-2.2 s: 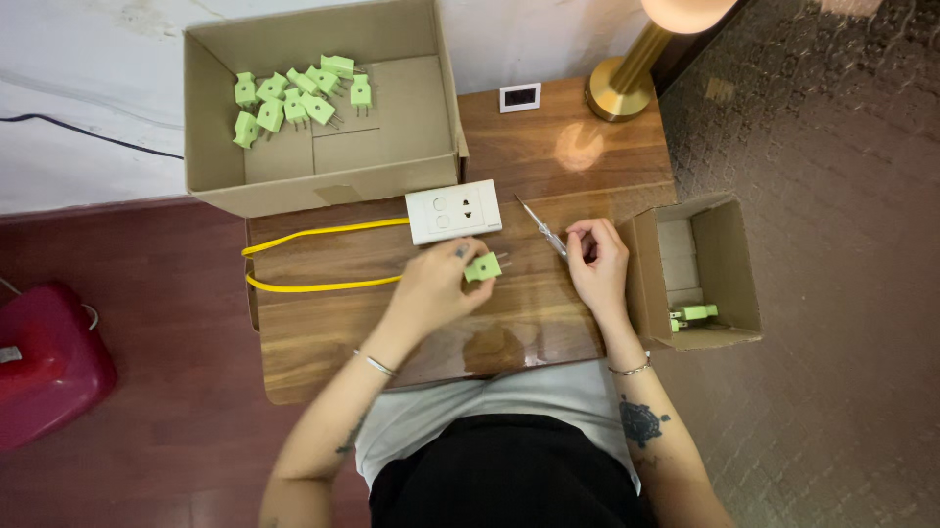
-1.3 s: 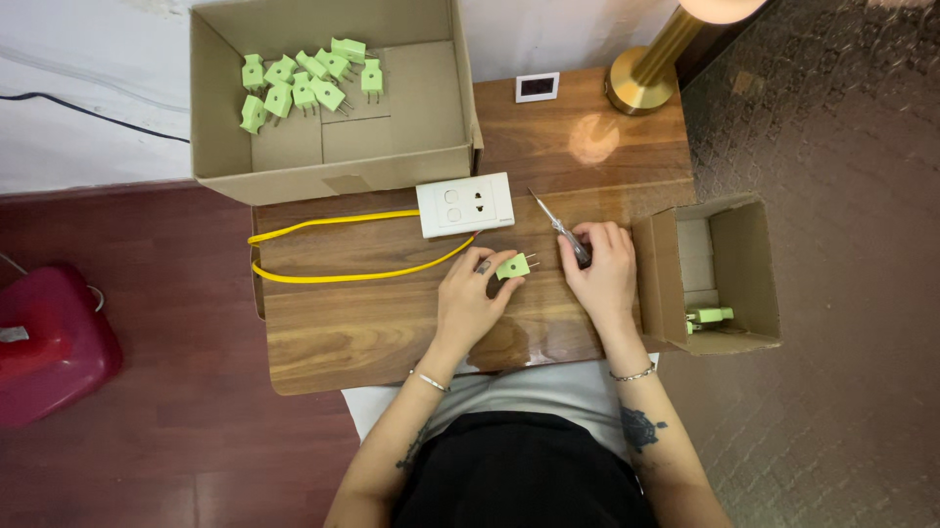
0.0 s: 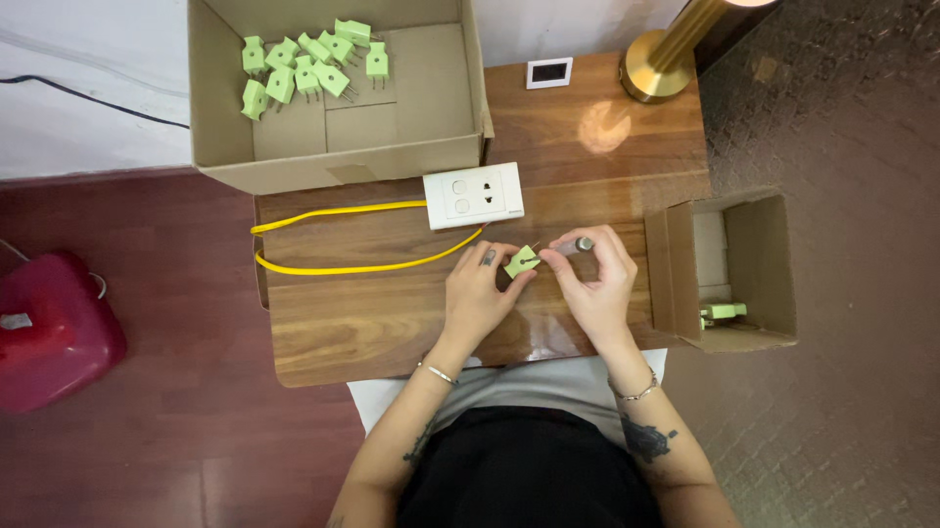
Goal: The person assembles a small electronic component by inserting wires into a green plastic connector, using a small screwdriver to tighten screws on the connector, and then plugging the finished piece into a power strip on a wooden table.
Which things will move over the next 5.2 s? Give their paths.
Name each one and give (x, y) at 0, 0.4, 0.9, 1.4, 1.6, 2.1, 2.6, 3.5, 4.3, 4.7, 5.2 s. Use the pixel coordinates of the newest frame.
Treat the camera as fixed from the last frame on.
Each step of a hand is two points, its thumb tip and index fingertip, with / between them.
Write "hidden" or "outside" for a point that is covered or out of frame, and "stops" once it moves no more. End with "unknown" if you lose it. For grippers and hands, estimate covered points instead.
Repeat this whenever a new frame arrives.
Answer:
clear-handled screwdriver: (562, 249) (551, 246) (543, 247) (542, 252) (544, 254) (546, 264) (537, 257) (537, 254) (536, 262) stops
right hand: (540, 249)/(560, 244) (527, 246)/(543, 239) (522, 248)/(534, 240) (523, 254)/(531, 252) (530, 256)/(530, 258) (552, 271)/(525, 244) (537, 256)/(522, 251) (533, 268)/(526, 229) (521, 278)/(526, 241) (525, 272)/(524, 258) (516, 280)/(535, 254)

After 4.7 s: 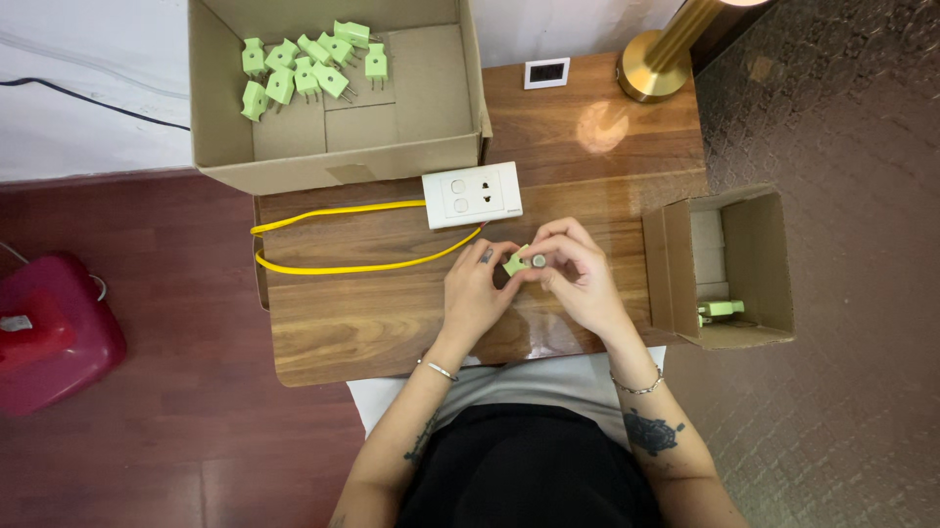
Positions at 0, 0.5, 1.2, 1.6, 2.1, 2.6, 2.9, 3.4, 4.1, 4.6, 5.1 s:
clear-handled screwdriver: (535, 261) (540, 263) (539, 255) (532, 256) (536, 264) (536, 245) (542, 261) (540, 243) (534, 254) (537, 263) (535, 254)
right hand: (525, 269)/(523, 255) (515, 277)/(534, 251) (518, 271)/(527, 242) (526, 262)/(520, 249) (512, 275)/(531, 257) (543, 247)/(517, 234) (515, 271)/(536, 251) (547, 243)/(523, 227) (529, 261)/(517, 248) (510, 280)/(525, 256) (521, 266)/(523, 248)

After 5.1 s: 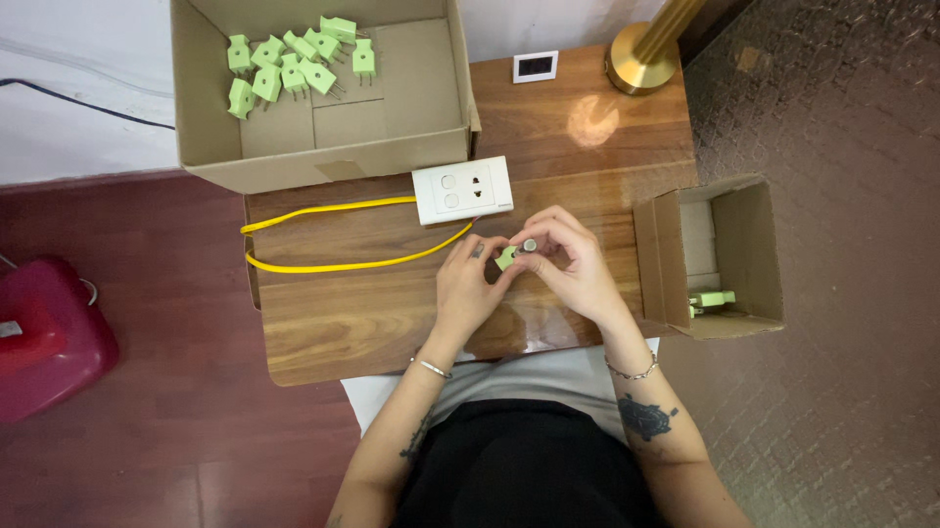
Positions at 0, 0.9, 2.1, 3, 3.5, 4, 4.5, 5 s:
clear-handled screwdriver: (526, 248) (585, 198) stops
left hand: (522, 268)/(507, 248) (524, 268)/(509, 249) (513, 270)/(505, 247) (509, 289)/(508, 263) stops
right hand: (512, 260)/(514, 242) (584, 213)/(594, 214) (549, 247)/(542, 238) (519, 284)/(522, 256) (519, 285)/(519, 259) (532, 257)/(536, 230) (538, 251)/(532, 238) (535, 253)/(524, 245)

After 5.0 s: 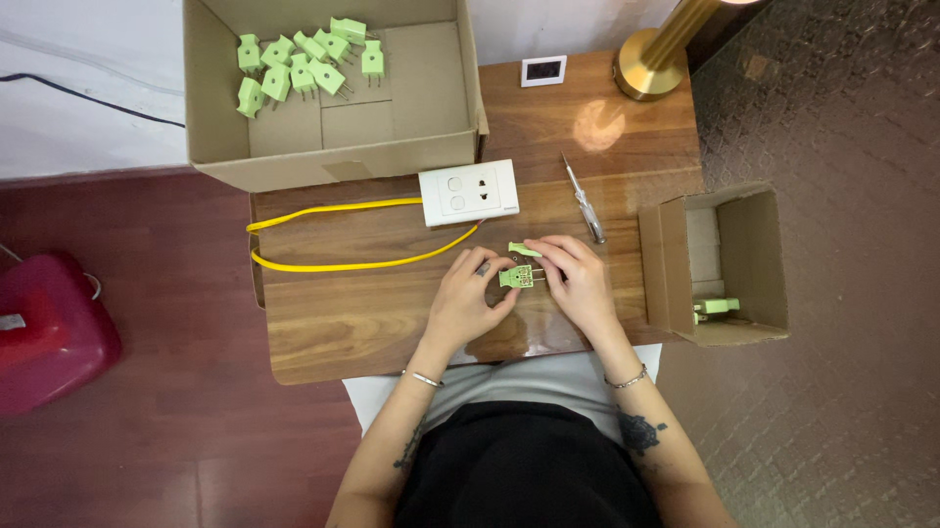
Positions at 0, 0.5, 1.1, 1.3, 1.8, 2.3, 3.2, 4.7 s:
green plug cover: (524, 249) (525, 248) (536, 234) stops
metal plug prong: hidden hidden (537, 270) (538, 269) (537, 268) (537, 264) (541, 254) (539, 250)
metal plug prong: hidden hidden (539, 279) (538, 278) (538, 279) (537, 278) (537, 277) (540, 260)
right hand: (539, 256)/(528, 248) (540, 254)/(528, 245) (549, 251)/(536, 242) (540, 256)/(533, 252) (540, 269)/(538, 267) (543, 264)/(542, 264) stops

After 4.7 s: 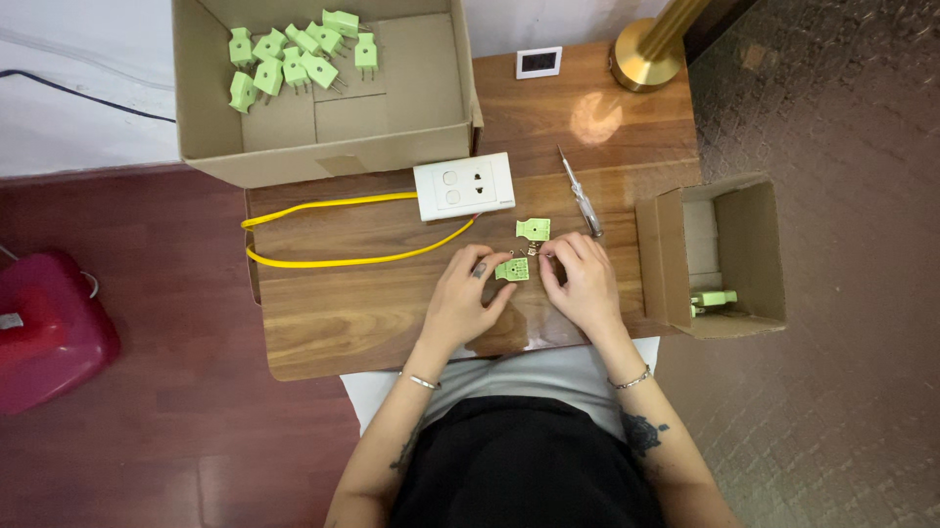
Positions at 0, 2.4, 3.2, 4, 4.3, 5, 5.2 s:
left hand: (509, 288)/(510, 258) (367, 479)/(326, 465) (447, 249)/(451, 243) (469, 258)/(464, 255) (482, 284)/(483, 284) (480, 274)/(492, 276) (486, 275)/(492, 276)
right hand: (544, 259)/(543, 256) (518, 276)/(521, 256) stops

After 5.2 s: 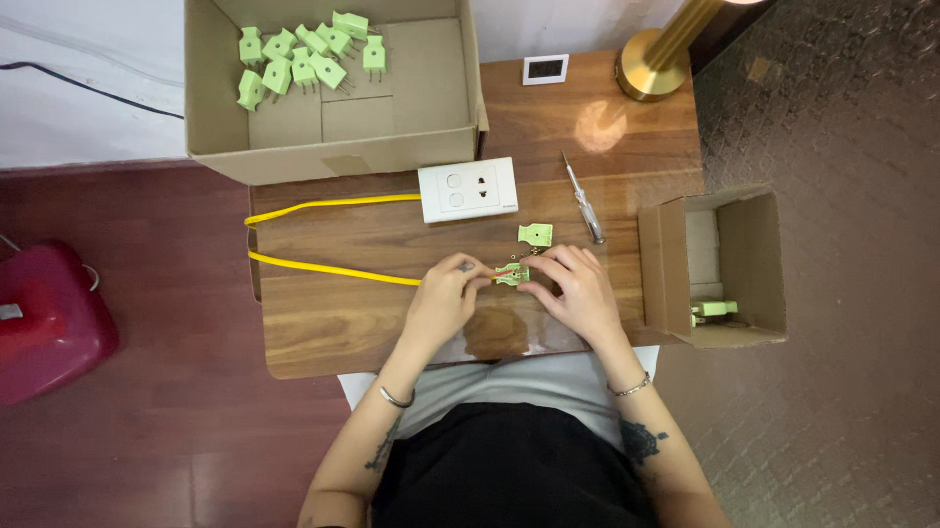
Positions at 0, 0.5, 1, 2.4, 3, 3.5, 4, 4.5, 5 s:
metal plug prong: hidden hidden hidden hidden (538, 257) (536, 258) (528, 275) stops
right hand: (519, 284)/(522, 263) (520, 283)/(522, 263) (518, 284)/(521, 263) (521, 284)/(522, 262) (542, 261)/(543, 257) (543, 265)/(544, 262) (535, 278)/(532, 278) (537, 281)/(535, 287) (530, 284)/(527, 280)

